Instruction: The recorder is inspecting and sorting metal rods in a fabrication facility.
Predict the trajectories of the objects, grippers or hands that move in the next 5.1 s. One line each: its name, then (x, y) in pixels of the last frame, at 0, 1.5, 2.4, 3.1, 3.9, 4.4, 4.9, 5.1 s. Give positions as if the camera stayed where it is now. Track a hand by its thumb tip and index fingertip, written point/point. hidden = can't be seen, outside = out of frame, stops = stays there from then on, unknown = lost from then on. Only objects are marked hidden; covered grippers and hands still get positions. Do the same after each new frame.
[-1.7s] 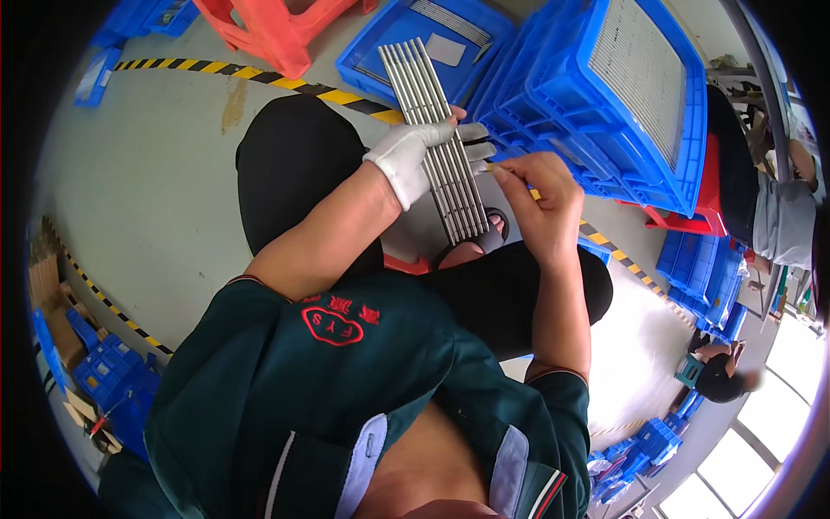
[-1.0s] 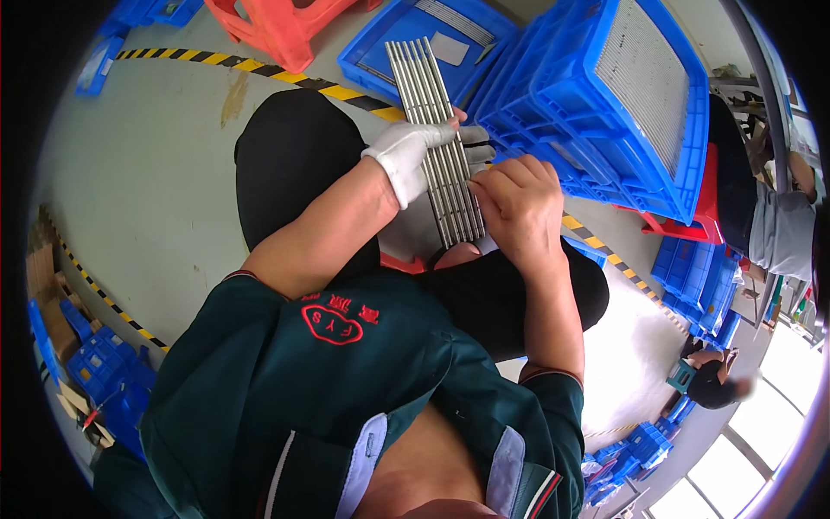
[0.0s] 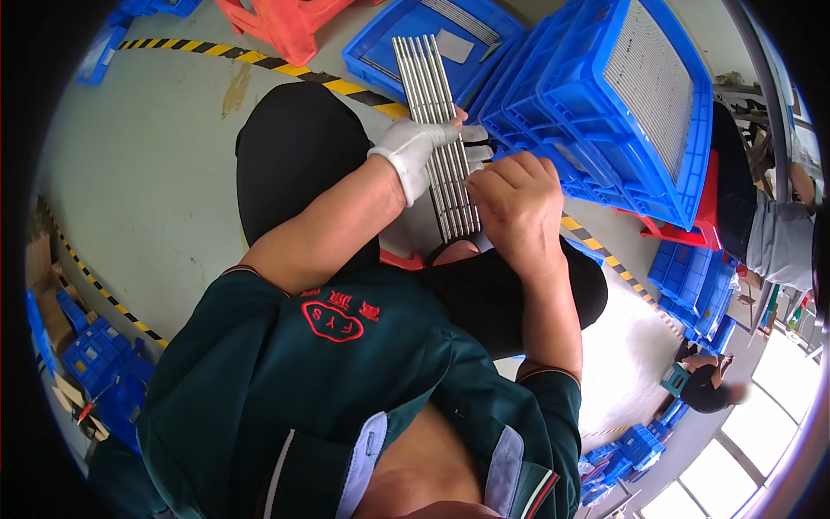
thin metal pin: (464, 179) (464, 180) (462, 177) (465, 178) (452, 183) (445, 184) stops
right hand: (481, 189)/(483, 183) (478, 188)/(482, 184) (476, 181)/(482, 176) (479, 184)/(484, 178) (471, 187)/(473, 179) (464, 188)/(465, 180) stops

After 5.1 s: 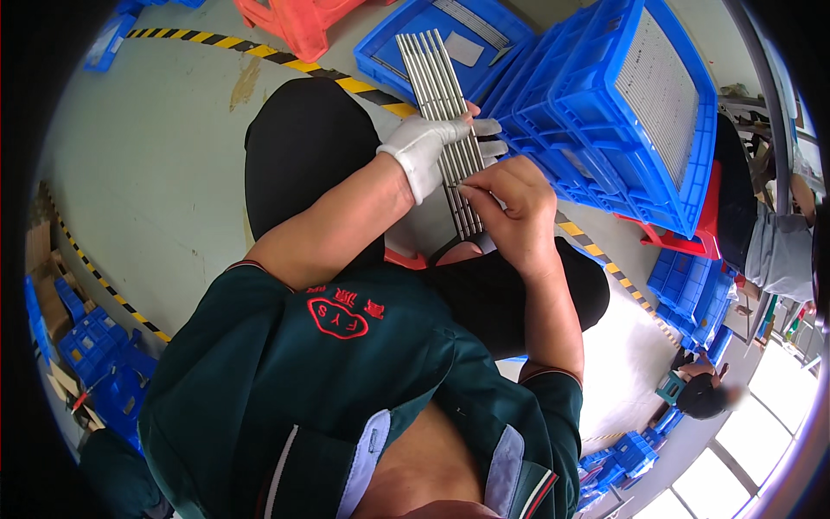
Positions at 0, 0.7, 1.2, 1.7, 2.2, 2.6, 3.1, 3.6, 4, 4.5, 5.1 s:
bundle of steel rods: (444, 134) (449, 139) (432, 108) (698, 104) (621, 135) (626, 148) (619, 145) (621, 156) (625, 161) (626, 162) hidden
thin metal pin: (455, 186) (463, 186) (538, 223) (519, 235) (538, 249) (547, 257) (546, 256) (545, 252) (547, 245) (545, 240) (525, 237)
left hand: (467, 115)/(474, 110) (468, 123)/(473, 118) (455, 54)/(444, 85) (711, 164)/(697, 125) (630, 169)/(624, 132) (640, 148)/(641, 138) (622, 121)/(630, 108) (615, 134)/(624, 140) (617, 147)/(627, 149) (621, 134)/(630, 146) outside
right hand: (474, 190)/(476, 183) (480, 188)/(483, 184) (550, 230)/(555, 230) (525, 241)/(531, 241) (542, 253)/(551, 251) (548, 261)/(557, 255) (547, 263)/(558, 255) (548, 261)/(559, 251) (551, 255)/(559, 246) (549, 253)/(556, 241) (531, 242)/(540, 234)

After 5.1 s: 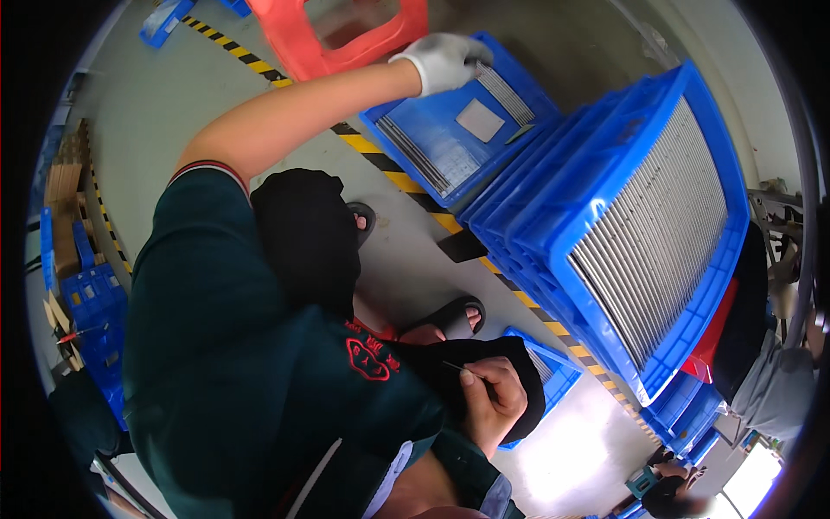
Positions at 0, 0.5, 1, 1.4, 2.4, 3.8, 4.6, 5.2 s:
bundle of steel rods: (414, 153) (422, 163) (426, 153) (433, 136) (435, 146) (405, 257) (419, 315) (403, 369)
thin metal pin: (455, 366) (445, 341) (449, 342) (445, 348) (442, 354) (499, 298) (475, 292) (458, 287)
left hand: (474, 72)/(484, 61) (413, 150)/(420, 150) (426, 152)/(428, 152) (430, 139)/(437, 140) (434, 147)/(441, 148) (445, 209)/(467, 185) (451, 295)/(477, 283) (418, 372)/(433, 382)
right hand: (461, 371)/(471, 367) (453, 348)/(463, 342) (455, 347)/(468, 343) (452, 356)/(463, 350) (448, 360)/(459, 354) (509, 318)/(510, 306) (507, 388)/(507, 381) (482, 294)/(478, 285)

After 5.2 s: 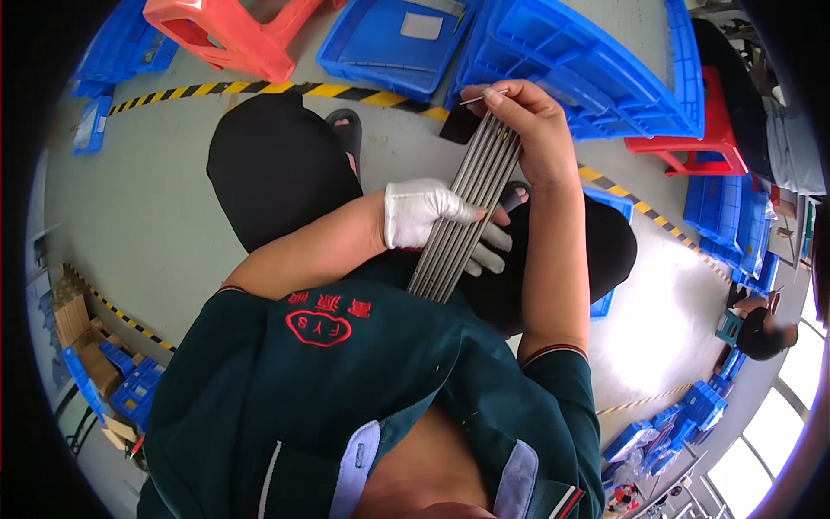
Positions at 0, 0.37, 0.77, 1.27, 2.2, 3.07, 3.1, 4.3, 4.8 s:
bundle of steel rods: (466, 208) (468, 204) (465, 198) (463, 202) (460, 194) (462, 189) (462, 189) (460, 189) (453, 151)
thin metal pin: (475, 99) (483, 99) (481, 95) (481, 94) (492, 95) (488, 92) (487, 91) (491, 94) (485, 107)
left hand: (482, 210)/(502, 223) (483, 203)/(505, 213) (482, 193)/(503, 204) (483, 201)/(505, 208) (479, 197)/(501, 202) (479, 195)/(500, 196) (478, 194)/(499, 195) (479, 192)/(498, 191) (477, 152)/(487, 141)
right hand: (498, 91)/(491, 89) (497, 97)/(493, 95) (495, 94)/(494, 93) (491, 94)/(491, 92) (503, 97)/(502, 96) (501, 93)/(500, 94) (502, 94)/(501, 94) (504, 96)/(502, 97) (511, 109)/(512, 107)

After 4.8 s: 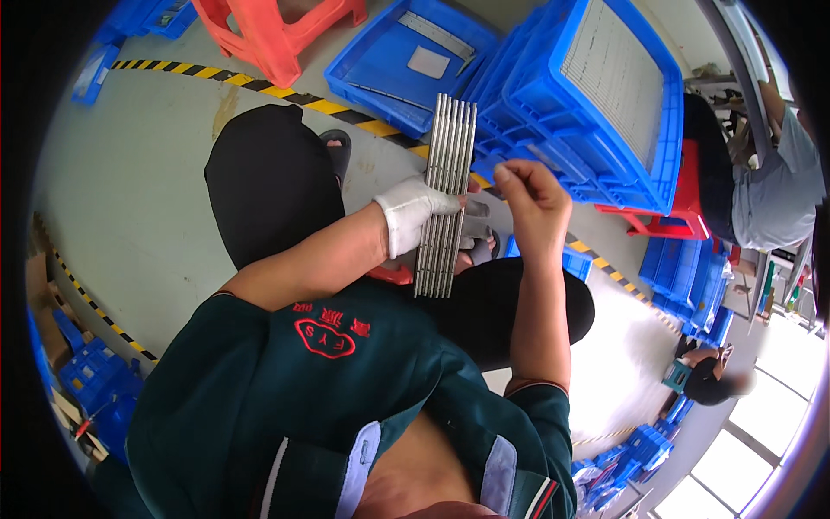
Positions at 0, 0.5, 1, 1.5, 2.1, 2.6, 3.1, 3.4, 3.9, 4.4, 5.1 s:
thin metal pin: (482, 160) (475, 173) (466, 179) (465, 180) (464, 180) (461, 182) (463, 181) (459, 180) (456, 180) (447, 177) (447, 177)
right hand: (507, 168)/(508, 166) (487, 176)/(488, 173) (478, 184)/(479, 180) (469, 194)/(466, 182) (474, 189)/(477, 181) (475, 189)/(476, 182) (476, 186)/(479, 180) (473, 188)/(475, 180) (469, 187)/(472, 181) (462, 187)/(464, 179) (461, 183)/(464, 178)

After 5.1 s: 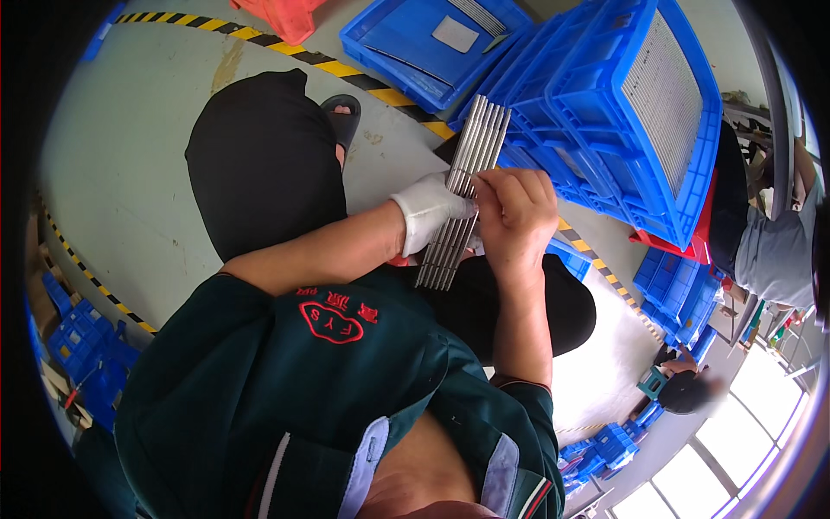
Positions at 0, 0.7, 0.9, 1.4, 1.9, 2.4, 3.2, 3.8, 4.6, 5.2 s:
bundle of steel rods: (462, 193) (463, 195) (461, 194) (462, 194) (463, 194) (448, 164) (447, 165) (447, 162) (449, 167) (451, 169)
left hand: (480, 203)/(487, 194) (481, 204)/(488, 193) (479, 206)/(486, 194) (479, 203)/(489, 193) (474, 208)/(482, 198) (460, 140)/(475, 152) (464, 155)/(472, 153) (466, 146)/(473, 150) (462, 148)/(476, 152) (464, 149)/(479, 156)
right hand: (482, 182)/(487, 178) (482, 181)/(486, 178) (478, 181)/(481, 176) (478, 183)/(483, 180) (469, 182)/(471, 177) (493, 192)/(497, 188) (483, 192)/(487, 187) (471, 188)/(470, 184) (477, 189)/(480, 185) (474, 191)/(477, 187)

